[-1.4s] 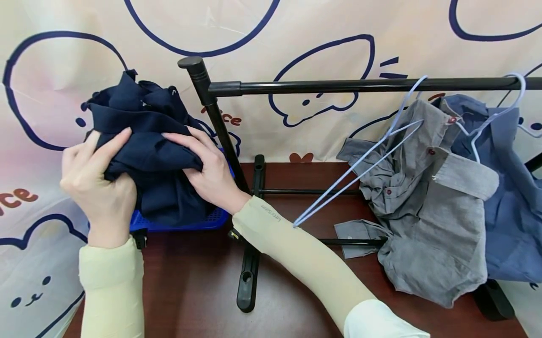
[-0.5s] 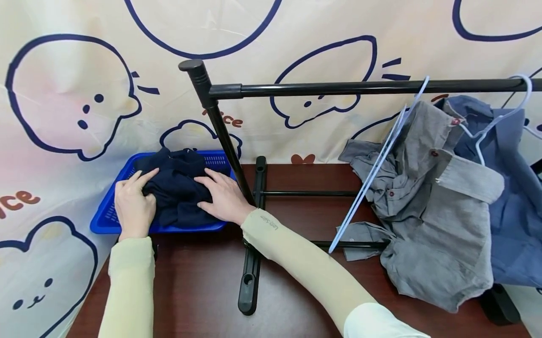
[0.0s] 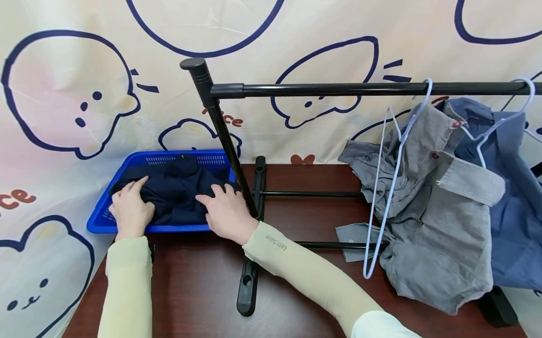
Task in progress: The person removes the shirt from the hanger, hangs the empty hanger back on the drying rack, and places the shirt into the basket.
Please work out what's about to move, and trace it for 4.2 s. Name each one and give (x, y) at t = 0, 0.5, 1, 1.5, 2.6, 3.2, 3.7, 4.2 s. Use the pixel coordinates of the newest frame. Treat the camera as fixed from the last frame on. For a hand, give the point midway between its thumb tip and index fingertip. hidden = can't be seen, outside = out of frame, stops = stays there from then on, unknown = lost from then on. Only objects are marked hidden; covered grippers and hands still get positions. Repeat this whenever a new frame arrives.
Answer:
dark navy shirt: (172, 192) (175, 190) (150, 199) stops
left hand: (140, 188) (151, 183) (156, 147) (182, 138) (233, 111) (282, 87) (279, 82) (279, 82)
right hand: (195, 204) (187, 212) (187, 217) (186, 218) (238, 214) (273, 204) (308, 199) (346, 195)

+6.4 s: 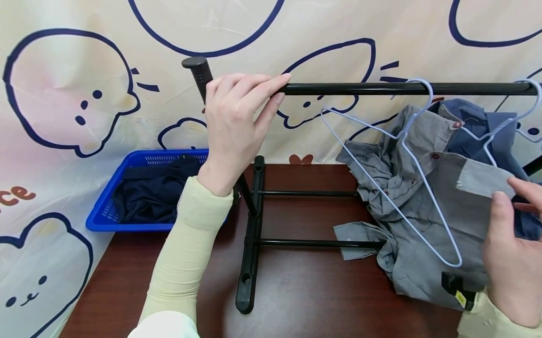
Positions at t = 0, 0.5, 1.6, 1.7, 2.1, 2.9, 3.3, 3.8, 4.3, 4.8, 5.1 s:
gray button-up shirt: (434, 202) (431, 200) (425, 195) (427, 194) (429, 194) (412, 209) (395, 211) (373, 208) (358, 209) (351, 207) (350, 207)
light blue wire hanger: (486, 146) (486, 144) (483, 139) (488, 138) (494, 141) (459, 163) (427, 168) (389, 176) (371, 178) stops
right hand: (503, 184) (495, 183) (485, 181) (489, 179) (492, 186) (461, 203) (431, 201) (396, 200) (374, 198) (366, 194) (364, 198)

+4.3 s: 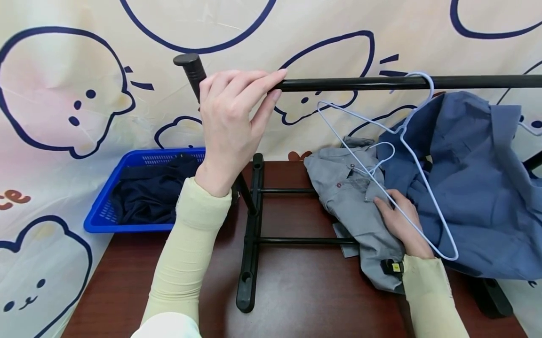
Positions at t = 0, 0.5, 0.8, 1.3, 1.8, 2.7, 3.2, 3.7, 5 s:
gray button-up shirt: (357, 207) (351, 205) (350, 205) (346, 206) (335, 210) (322, 230) (320, 235) (305, 243) (310, 227)
light blue wire hanger: (370, 176) (368, 178) (368, 178) (361, 177) (347, 184) (331, 208) (331, 208) (316, 216) (305, 200)
left hand: (278, 79) (276, 77) (278, 92) (290, 149) (287, 172) (287, 231) (279, 234) (255, 248) (264, 209)
right hand: (374, 195) (366, 191) (364, 194) (357, 193) (347, 198) (340, 216) (335, 211) (320, 218) (328, 200)

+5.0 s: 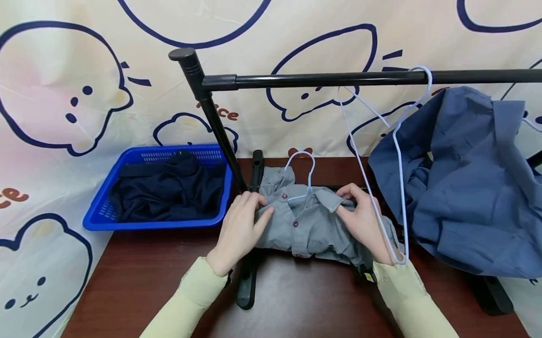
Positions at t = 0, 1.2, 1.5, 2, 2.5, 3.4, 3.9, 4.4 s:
gray button-up shirt: (309, 225) (302, 229) (297, 228) (298, 229) (298, 226) (292, 221) stops
light blue wire hanger: (305, 198) (291, 198) (286, 197) (282, 195) (275, 194) stops
left hand: (264, 207) (275, 204) (263, 197) (255, 195) (262, 197) (250, 188) (252, 190) (253, 192)
right hand: (328, 198) (307, 202) (320, 206) (341, 205) (343, 198) (343, 202) (338, 199) (337, 208)

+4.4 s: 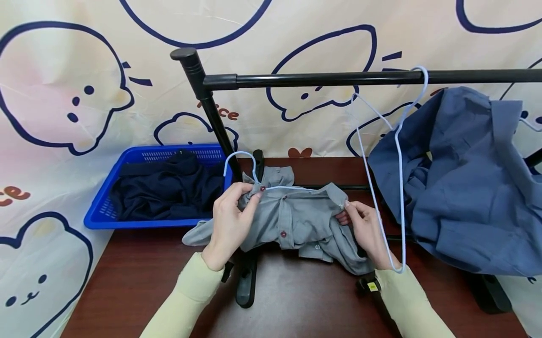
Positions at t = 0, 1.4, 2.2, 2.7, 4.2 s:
light blue wire hanger: (272, 191) (269, 190) (277, 196) (282, 201) (276, 195)
left hand: (253, 191) (253, 193) (263, 196) (270, 200) (258, 193)
right hand: (337, 207) (332, 201) (343, 199) (342, 204) (344, 197)

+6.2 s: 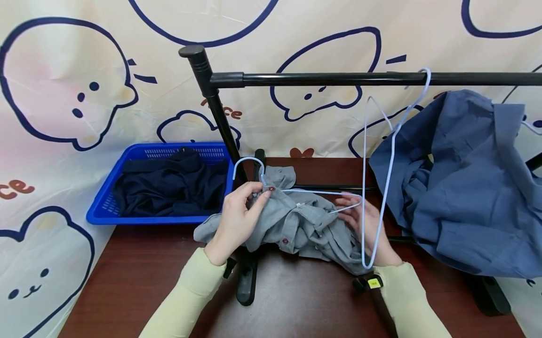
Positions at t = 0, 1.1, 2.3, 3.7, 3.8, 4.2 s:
light blue wire hanger: (284, 193) (303, 196) (323, 207) (356, 206) (360, 205) (372, 196)
left hand: (264, 192) (268, 198) (279, 209) stops
right hand: (340, 196) (356, 198) (319, 191) (354, 180) (359, 179) (381, 170)

